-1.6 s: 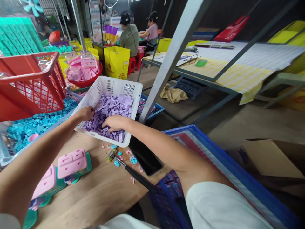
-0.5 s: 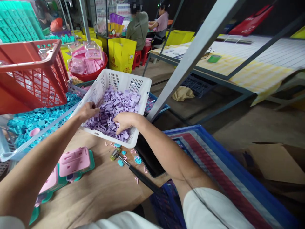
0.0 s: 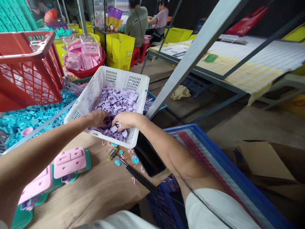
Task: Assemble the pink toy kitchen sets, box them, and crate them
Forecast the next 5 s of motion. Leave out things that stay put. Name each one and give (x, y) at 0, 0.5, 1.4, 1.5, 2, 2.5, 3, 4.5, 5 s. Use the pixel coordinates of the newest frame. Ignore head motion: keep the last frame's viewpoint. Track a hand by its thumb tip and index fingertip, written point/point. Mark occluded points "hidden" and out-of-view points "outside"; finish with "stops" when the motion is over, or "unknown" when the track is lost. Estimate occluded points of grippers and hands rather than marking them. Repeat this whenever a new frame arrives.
left hand: (106, 126)/(107, 121) (108, 127)/(105, 121) (108, 125)/(109, 122) (109, 125)/(109, 122) (109, 120)/(110, 116) (81, 174)/(85, 171) (85, 193)/(93, 180) (68, 159)/(71, 152) (79, 160)/(76, 157)
right hand: (119, 131)/(113, 127) (112, 121)/(109, 119) (112, 120)/(108, 116) (112, 120)/(108, 116) (113, 114)/(112, 111) (112, 122)/(109, 120) (111, 129)/(108, 127) (70, 154)/(70, 149) (73, 156)/(68, 160)

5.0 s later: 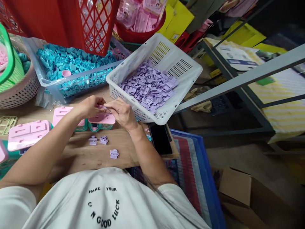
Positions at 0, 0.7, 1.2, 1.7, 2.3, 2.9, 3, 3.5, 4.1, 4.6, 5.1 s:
purple plastic toy door: (106, 108) (111, 112) stops
purple plastic toy door: (104, 140) (102, 140) (77, 110) (76, 110) (77, 114) stops
purple plastic toy door: (93, 141) (93, 141) (93, 141) (93, 141) (70, 133) (41, 124) (44, 124) (38, 127) stops
purple plastic toy door: (114, 153) (114, 153) (114, 153) (114, 153) (114, 153) (114, 153) (114, 153) (114, 153) (96, 142) outside outside
left hand: (110, 112)/(104, 110) (89, 103)/(89, 100) (74, 112)/(74, 111) (73, 114)/(71, 105) (47, 159)/(50, 151) (29, 132)/(34, 131) (32, 132)/(37, 132) (30, 132)/(31, 124) (80, 152)/(93, 143) outside outside
right hand: (107, 106)/(100, 108) (103, 139)/(101, 140) (74, 108)/(75, 111) (75, 116)/(76, 114) (91, 144)/(90, 145) (38, 128)/(43, 131) (40, 128)/(46, 132) (48, 140)/(50, 133) (85, 149)/(83, 144) outside outside

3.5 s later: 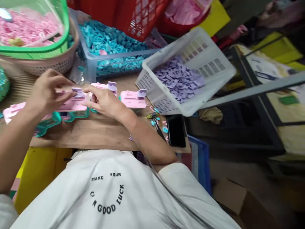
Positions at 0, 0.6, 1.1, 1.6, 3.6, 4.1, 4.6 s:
purple plastic toy door: (132, 137) (122, 120) (41, 111) (39, 107) hidden hidden hidden
left hand: (77, 94)/(75, 88) (122, 119)/(124, 118) (36, 110)/(40, 90) (15, 81)/(13, 69) (92, 46)/(93, 47) (93, 44)/(92, 43) (103, 38)/(101, 31)
right hand: (88, 106)/(89, 101) (120, 120)/(118, 116) (39, 110)/(34, 106) (23, 104)/(23, 102) unknown

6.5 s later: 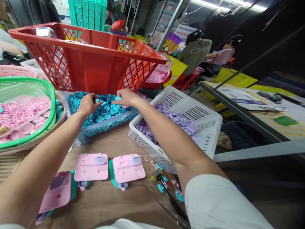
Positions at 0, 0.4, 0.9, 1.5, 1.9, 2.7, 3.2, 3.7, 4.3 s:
blue plastic toy door: hidden hidden hidden hidden hidden hidden (125, 94) (143, 209) (143, 223)
left hand: (104, 103)/(100, 101) (99, 96)/(93, 100) (100, 92)/(99, 97) (79, 78)/(85, 85) (91, 86)/(87, 91) (98, 99)/(98, 98) (106, 100)/(104, 99) unknown
right hand: (114, 103)/(118, 100) (111, 98)/(118, 101) (98, 95)/(96, 91) (100, 111)/(95, 110) (102, 114)/(97, 112) (116, 115)/(114, 113) (126, 88)/(126, 90) (138, 198)/(140, 201) (140, 212)/(136, 206)

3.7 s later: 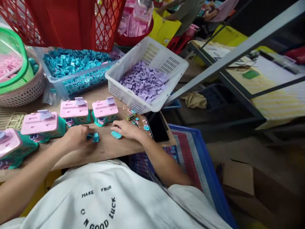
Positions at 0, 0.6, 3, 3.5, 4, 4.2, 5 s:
blue plastic toy door: (116, 134) (114, 138) (95, 99) (96, 100) hidden hidden hidden
blue plastic toy door: hidden hidden hidden hidden (71, 88) (65, 82) (66, 105)

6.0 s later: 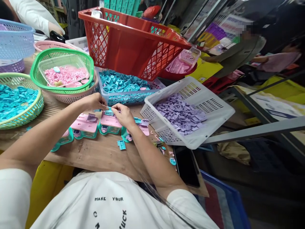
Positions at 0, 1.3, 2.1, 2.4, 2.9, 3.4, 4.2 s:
blue plastic toy door: (122, 145) (122, 145) (122, 145) (120, 145) (41, 128) (46, 129) (42, 131)
left hand: (109, 110)/(105, 111) (82, 116)/(81, 114) (81, 115)/(78, 109) (96, 144)/(98, 139) (42, 133)/(45, 131) (42, 126)/(42, 130) (26, 124)/(30, 118)
right hand: (111, 109)/(110, 110) (83, 117)/(81, 113) (91, 123)/(91, 118) (121, 149)/(120, 146) (44, 127)/(44, 128) (45, 124)/(46, 124) (61, 97)/(61, 98)

